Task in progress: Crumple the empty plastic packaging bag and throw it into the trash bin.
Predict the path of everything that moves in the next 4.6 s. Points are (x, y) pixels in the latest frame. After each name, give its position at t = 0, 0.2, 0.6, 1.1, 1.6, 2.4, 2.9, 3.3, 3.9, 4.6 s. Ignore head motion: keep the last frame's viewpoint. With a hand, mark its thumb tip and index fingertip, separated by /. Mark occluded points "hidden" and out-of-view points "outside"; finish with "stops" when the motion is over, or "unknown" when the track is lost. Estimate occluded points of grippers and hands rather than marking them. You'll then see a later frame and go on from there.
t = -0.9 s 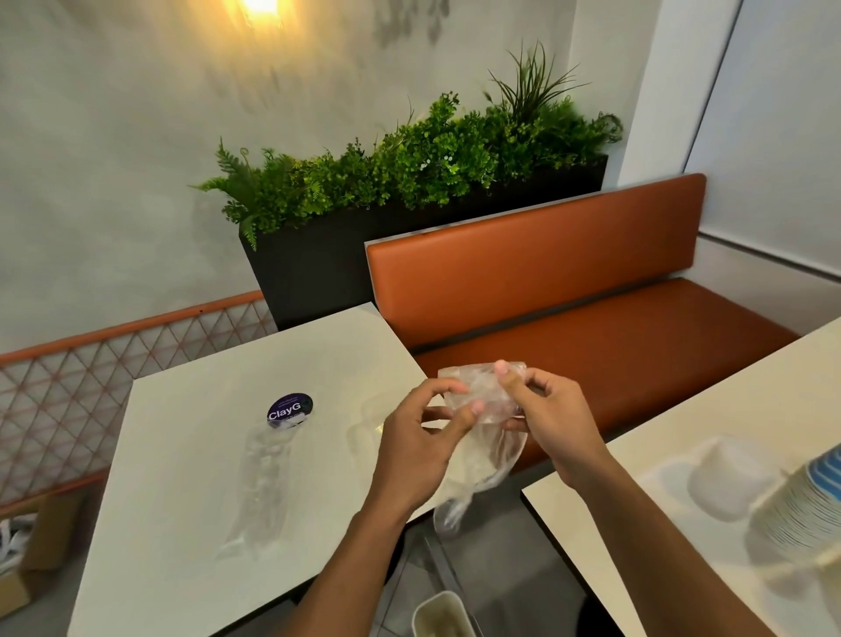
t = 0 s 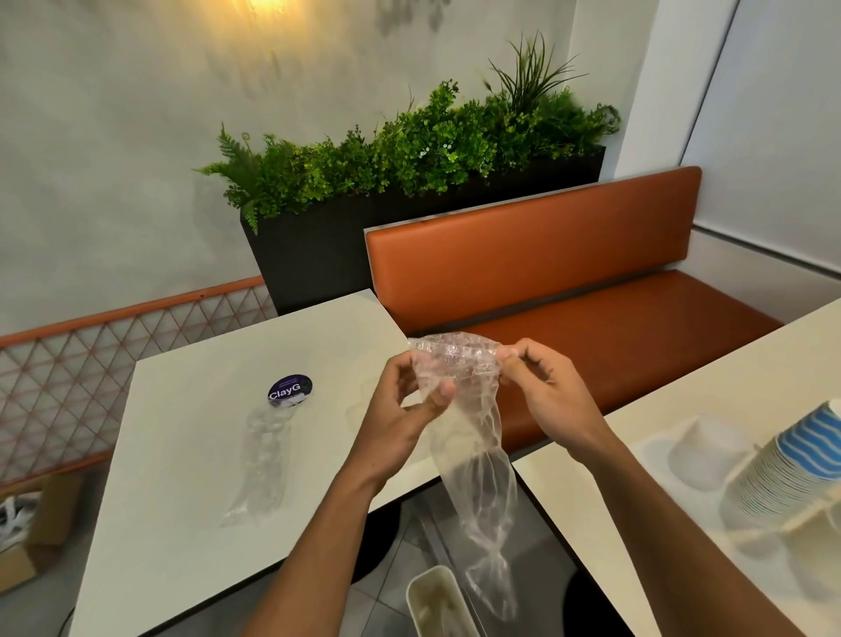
empty clear plastic packaging bag: (470, 453) (480, 461) (460, 449) (462, 436) (441, 449) (467, 444) (490, 465) (457, 477) (447, 520) (422, 615)
left hand: (458, 381)/(438, 362) (483, 447)/(466, 392) (457, 422)/(456, 415) (445, 404)/(452, 385) (408, 406)/(424, 401) (459, 386)/(462, 391) (441, 439)/(469, 419) (410, 474)/(438, 450) (446, 533)/(438, 513) (430, 626)/(428, 632)
right hand: (500, 352)/(494, 377) (515, 338)/(507, 368) (557, 301)/(549, 326) (470, 408)/(456, 395) (484, 391)/(466, 387) (477, 418)/(463, 403) (494, 429)/(474, 407) (451, 447)/(447, 452) (452, 492)/(450, 511) (465, 582)/(469, 604)

